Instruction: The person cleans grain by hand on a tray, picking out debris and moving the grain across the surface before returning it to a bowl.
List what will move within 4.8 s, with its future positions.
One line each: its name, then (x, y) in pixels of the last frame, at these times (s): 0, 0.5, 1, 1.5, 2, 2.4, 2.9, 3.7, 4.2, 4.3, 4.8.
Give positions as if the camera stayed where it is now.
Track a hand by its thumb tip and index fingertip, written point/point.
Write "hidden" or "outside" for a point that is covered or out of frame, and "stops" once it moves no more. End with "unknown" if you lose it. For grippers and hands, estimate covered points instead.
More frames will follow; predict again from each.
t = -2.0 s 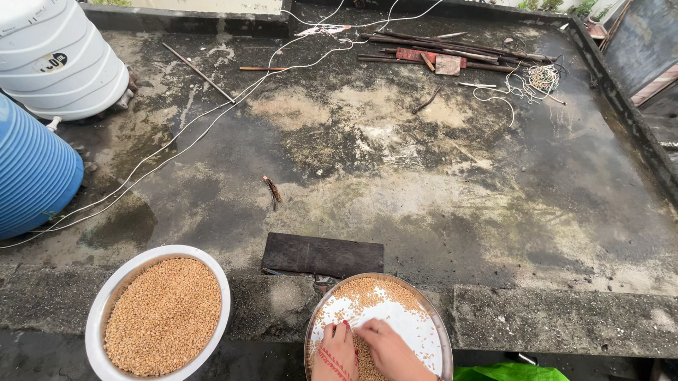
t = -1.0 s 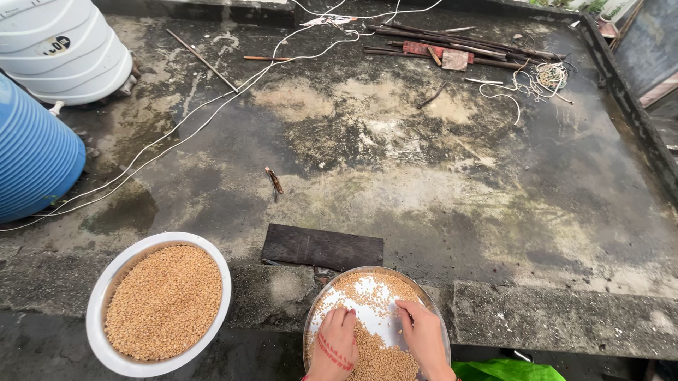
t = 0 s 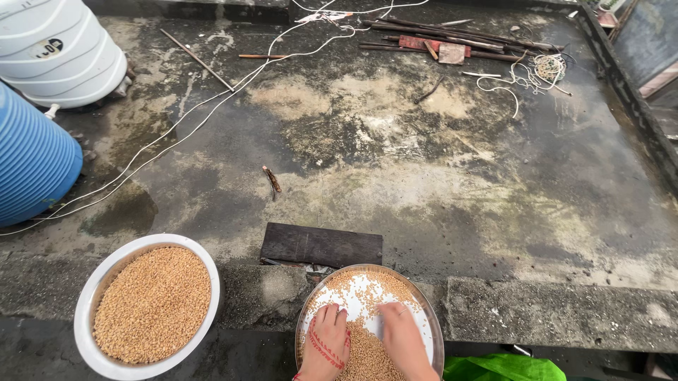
left hand: (345, 337)/(342, 312) (347, 343)/(343, 320) (349, 344)/(343, 328) (349, 336)/(345, 326) (364, 339)/(358, 326) (331, 325)/(333, 314) (318, 311)/(321, 295) (334, 317)/(334, 303) stops
right hand: (386, 321)/(378, 308) (367, 305)/(356, 289) (347, 293)/(341, 279) (392, 289)/(388, 279) (403, 306)/(398, 296) (360, 320)/(363, 290) (330, 379)/(320, 349) (414, 312)/(411, 289) (417, 330)/(411, 299) (405, 338)/(398, 313) (391, 327)/(381, 309)

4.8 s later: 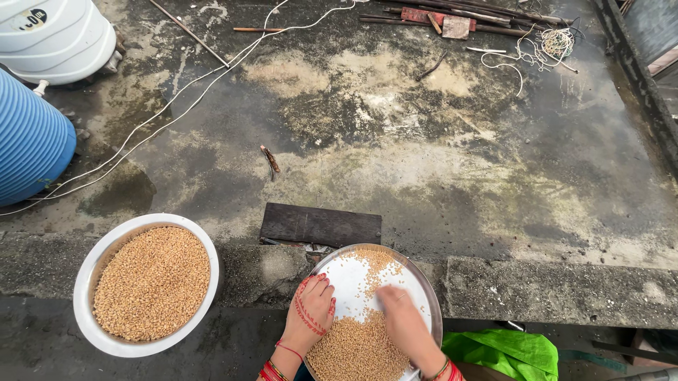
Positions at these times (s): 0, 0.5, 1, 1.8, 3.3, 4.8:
right hand: (389, 309)/(379, 292) (382, 282)/(371, 266) (397, 292)/(395, 287) (395, 298)/(396, 296) (403, 300)/(396, 287) (366, 322)/(359, 311)

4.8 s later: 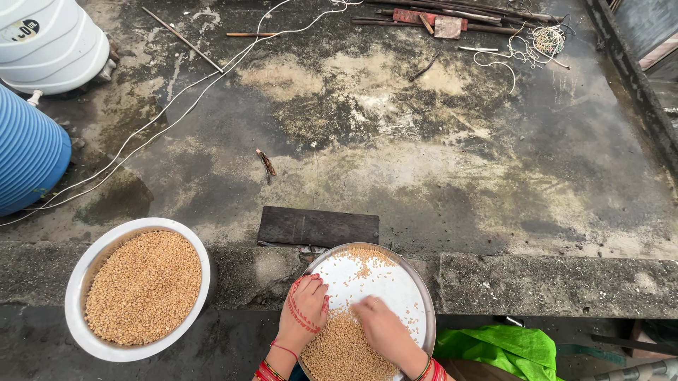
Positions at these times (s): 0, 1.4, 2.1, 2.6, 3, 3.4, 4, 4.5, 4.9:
round steel tray: (363, 315) (362, 317) (364, 313) (362, 314) (363, 314) (362, 317) (360, 317) (359, 317) (349, 313)
left hand: (325, 300)/(326, 288) (323, 303)/(324, 292) (307, 296)/(310, 274) (308, 291)/(310, 274) (305, 285)/(307, 270) (303, 281)/(306, 271) (304, 293)/(312, 279) (304, 296)/(313, 281) (304, 287)/(302, 271)
right hand: (362, 318)/(355, 307) (376, 274)/(368, 256) (346, 290)/(363, 255) (347, 323)/(338, 298) (371, 325)/(357, 304) (314, 323)/(311, 288) (364, 308)/(369, 272) (372, 307)/(379, 278) (340, 300)/(331, 281)

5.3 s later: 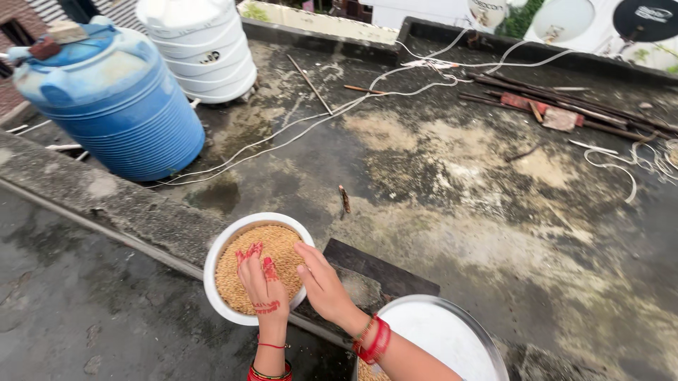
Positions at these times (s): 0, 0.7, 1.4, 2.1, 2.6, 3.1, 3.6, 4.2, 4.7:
round steel tray: (429, 355) (429, 355) (429, 355) (429, 355) (430, 367) (424, 370) (433, 370) (426, 373) (432, 373)
handful of wheat grains: hidden (273, 253) (397, 311) (427, 334) (427, 334) (431, 320) (425, 325) stops
left hand: (270, 261)/(261, 248) (250, 251)/(259, 240) (374, 287)/(393, 289) (404, 319)/(409, 317) outside (427, 362)/(439, 333) (397, 317)/(406, 303) (388, 313)/(401, 301) (403, 337)/(407, 336)
right hand: (303, 268)/(298, 248) (291, 226)/(275, 234) (421, 290)/(408, 293) (461, 329)/(451, 322) (481, 372)/(488, 349) (474, 380)/(467, 358) (393, 351)/(376, 342) (423, 361)/(416, 345) (453, 371)/(452, 362)

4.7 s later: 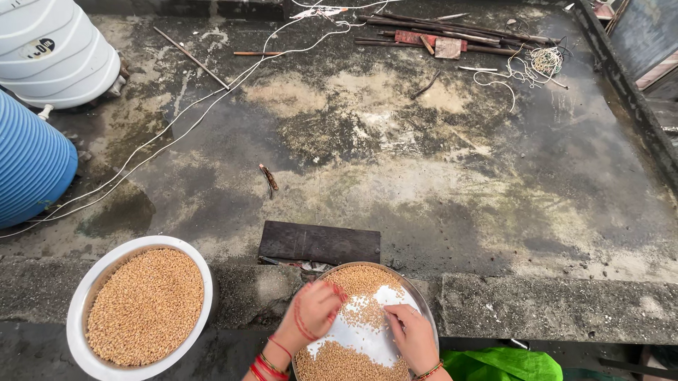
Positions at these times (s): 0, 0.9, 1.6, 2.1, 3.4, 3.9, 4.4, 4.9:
left hand: (335, 307)/(339, 304) (353, 341)/(353, 325) (348, 344)/(347, 325) (347, 347)/(344, 327) (346, 340)/(343, 327) (345, 341)/(343, 324) (346, 340)/(343, 326) (346, 341)/(342, 330)
right hand: (389, 317)/(387, 309) (377, 324)/(370, 318) (404, 304)/(401, 280) (389, 319)/(382, 301) (387, 322)/(375, 317) (371, 313)/(373, 312) (368, 313)/(370, 313) (364, 314)/(368, 313)

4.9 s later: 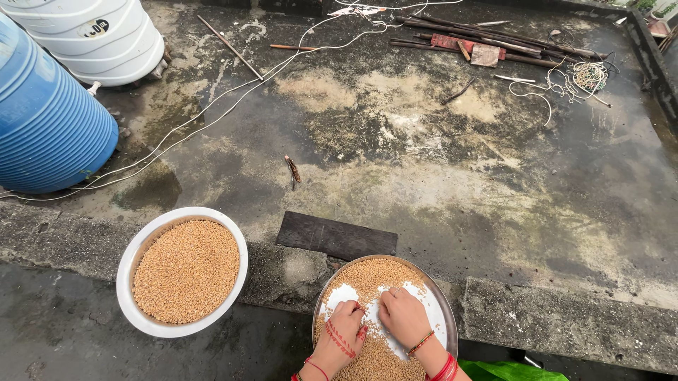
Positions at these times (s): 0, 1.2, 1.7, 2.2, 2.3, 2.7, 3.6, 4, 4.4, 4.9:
left hand: (363, 330)/(360, 319) (359, 334)/(358, 320) (361, 329)/(359, 318) (362, 329)/(360, 314) (361, 329)/(359, 315) (356, 329)/(360, 311) (351, 334)/(360, 308) (360, 328)/(364, 320) (365, 298)/(363, 297) (358, 296)/(357, 296)
right hand: (382, 306)/(386, 306) (377, 314)/(366, 294) (404, 306)/(403, 302) (399, 307)/(403, 306) (420, 287)/(427, 275) (386, 327)/(372, 313) (408, 301)/(404, 294) (416, 308)/(416, 297) (425, 309)/(425, 301) (398, 336)/(385, 321)

